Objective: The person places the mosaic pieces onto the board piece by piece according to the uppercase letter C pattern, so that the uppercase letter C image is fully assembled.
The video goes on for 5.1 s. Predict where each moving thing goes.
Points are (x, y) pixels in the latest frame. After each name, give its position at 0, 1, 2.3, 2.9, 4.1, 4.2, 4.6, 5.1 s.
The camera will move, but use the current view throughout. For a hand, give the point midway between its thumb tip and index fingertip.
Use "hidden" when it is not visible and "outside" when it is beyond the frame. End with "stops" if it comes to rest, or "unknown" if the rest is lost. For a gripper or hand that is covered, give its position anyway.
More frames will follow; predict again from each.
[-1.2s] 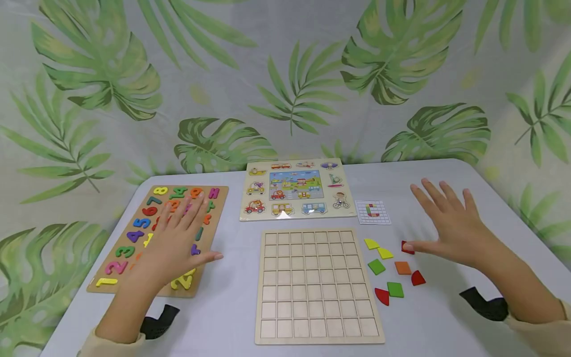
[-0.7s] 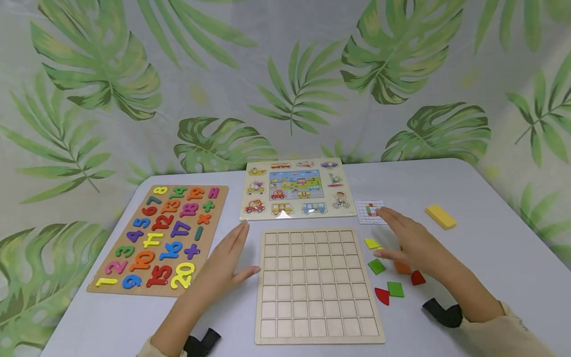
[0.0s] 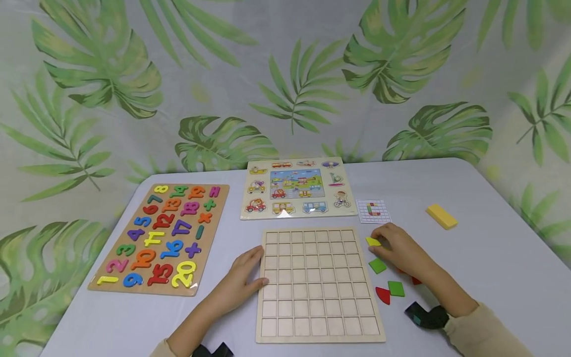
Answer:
yellow quarter-circle tile: (373, 242) (302, 241) (298, 248) stops
red square tile: (408, 246) (408, 246) (408, 246) hidden (390, 232) (380, 229) (331, 228) (314, 248)
right hand: (372, 244) (307, 240) (306, 242) (373, 230) (392, 233) (382, 230) (335, 230) (315, 247)

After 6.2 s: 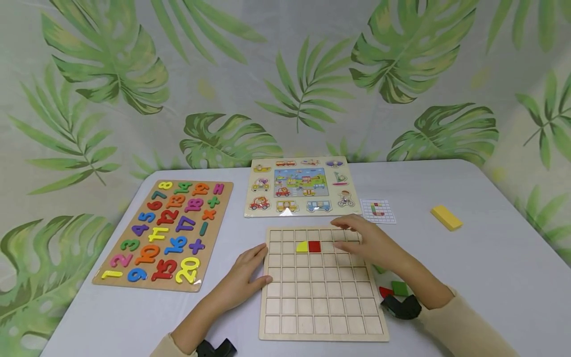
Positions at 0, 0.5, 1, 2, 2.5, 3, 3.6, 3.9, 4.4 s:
yellow quarter-circle tile: (389, 252) (389, 251) (388, 251) (327, 240) (326, 245) stops
green square tile: (379, 269) (379, 269) (379, 269) (379, 269) (379, 269) (379, 269) (382, 265) (382, 266) (365, 252)
right hand: (336, 234) (382, 242) (386, 252) (327, 241) (327, 245) (345, 237) (381, 264) (382, 266) (367, 253)

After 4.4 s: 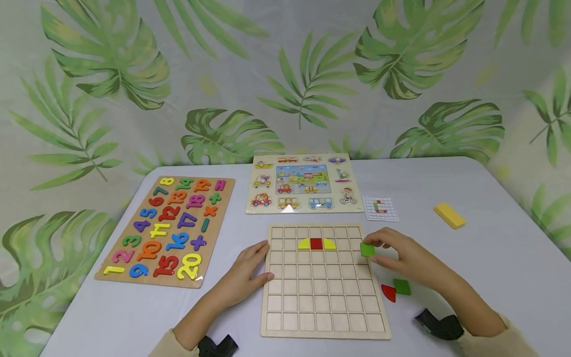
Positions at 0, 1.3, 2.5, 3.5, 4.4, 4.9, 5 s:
green square tile: (368, 250) (305, 256) stops
green square tile: (402, 287) (402, 287) (402, 287) (400, 281) (316, 276) (308, 269) (307, 269)
right hand: (369, 251) (308, 255) (381, 259) (399, 281) (317, 276) (309, 269) (310, 268)

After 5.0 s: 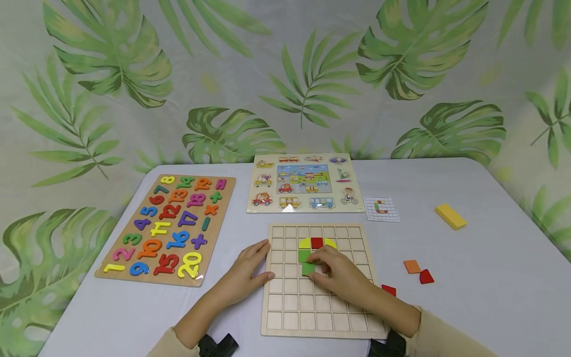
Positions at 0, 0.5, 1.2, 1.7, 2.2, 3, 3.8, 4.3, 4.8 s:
red quarter-circle tile: (389, 290) (389, 290) (389, 290) (389, 290) (390, 290) (344, 279) (308, 284) stops
right hand: (310, 268) (309, 270) (353, 263) (390, 290) (389, 291) (347, 282) (309, 285) (308, 285) (313, 280)

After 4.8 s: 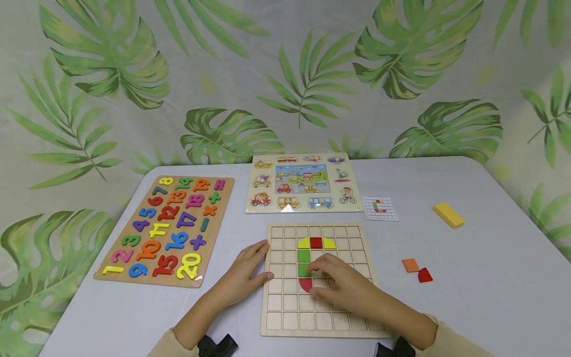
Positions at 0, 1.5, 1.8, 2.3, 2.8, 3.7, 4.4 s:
orange square tile: (410, 265) (405, 270) (399, 268) (350, 273) (323, 285) stops
right hand: (312, 280) (403, 269) (397, 268) (351, 274) (324, 285) (329, 277) (415, 270)

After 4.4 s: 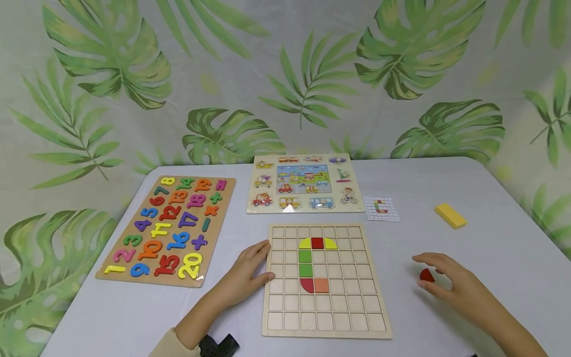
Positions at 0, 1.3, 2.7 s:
red quarter-circle tile: (426, 276) (415, 282) (342, 285)
right hand: (417, 271) (412, 282) (343, 284)

